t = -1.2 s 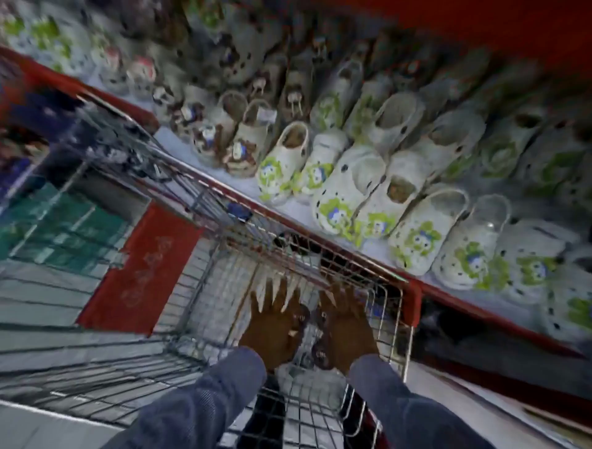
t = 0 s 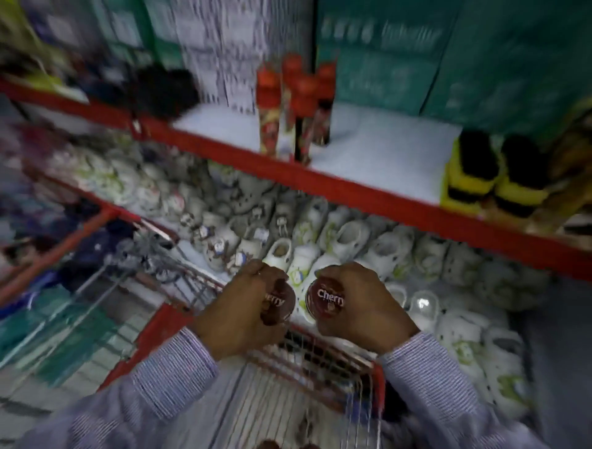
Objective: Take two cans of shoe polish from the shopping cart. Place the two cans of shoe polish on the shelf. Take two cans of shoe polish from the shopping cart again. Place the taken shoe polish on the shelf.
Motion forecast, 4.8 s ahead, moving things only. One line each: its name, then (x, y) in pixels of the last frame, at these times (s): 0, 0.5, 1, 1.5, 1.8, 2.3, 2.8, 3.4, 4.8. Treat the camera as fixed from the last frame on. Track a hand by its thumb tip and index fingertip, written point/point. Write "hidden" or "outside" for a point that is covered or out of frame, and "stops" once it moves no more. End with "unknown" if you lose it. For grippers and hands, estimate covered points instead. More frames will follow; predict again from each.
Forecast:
round red Cherry shoe polish tin: (278, 302) (346, 151) (361, 144) (366, 140) (358, 144) (358, 144) (358, 144) (358, 144) (366, 139)
round red Cherry shoe polish tin: (326, 298) (406, 150) (396, 148) (400, 147) (404, 153) (404, 153) (404, 153) (404, 153) (397, 145)
round red Cherry shoe polish tin: hidden hidden hidden hidden hidden hidden hidden (274, 319) (352, 167)
round red Cherry shoe polish tin: hidden hidden hidden hidden hidden hidden hidden (331, 309) (396, 178)
left hand: (276, 333)/(283, 283) (362, 173)/(366, 116) (370, 154)/(367, 125) (371, 150)/(373, 126) (343, 244)/(344, 201) (286, 423)/(284, 391) outside/(271, 446) (285, 352)/(279, 302) (370, 137)/(371, 127)
right hand: (316, 325)/(314, 277) (393, 173)/(413, 112) (387, 158)/(407, 130) (397, 162)/(412, 120) (366, 247)/(370, 200) (304, 432)/(309, 397) outside/(308, 436) (314, 331)/(330, 300) (401, 137)/(398, 132)

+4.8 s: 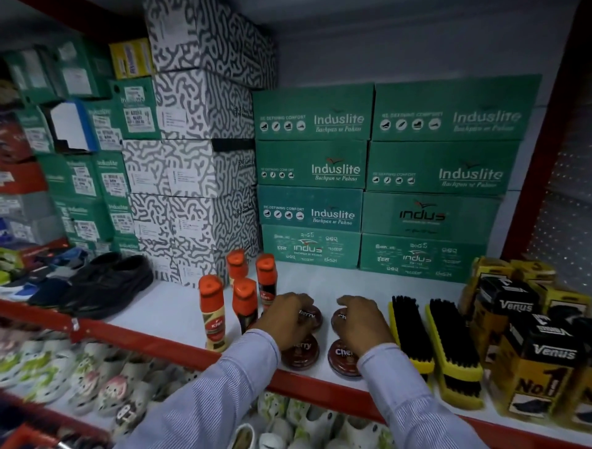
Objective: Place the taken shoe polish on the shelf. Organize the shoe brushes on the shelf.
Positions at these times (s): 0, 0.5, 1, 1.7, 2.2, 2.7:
left hand: (313, 321)/(313, 307) (313, 316)/(321, 313) (315, 356)/(313, 341) (332, 352)/(335, 330) (425, 371)/(436, 338) (421, 370)/(439, 343)
right hand: (340, 317)/(338, 308) (340, 321)/(338, 318) (338, 360)/(333, 357) (368, 347)/(363, 329) (455, 363)/(435, 334) (467, 359)/(440, 325)

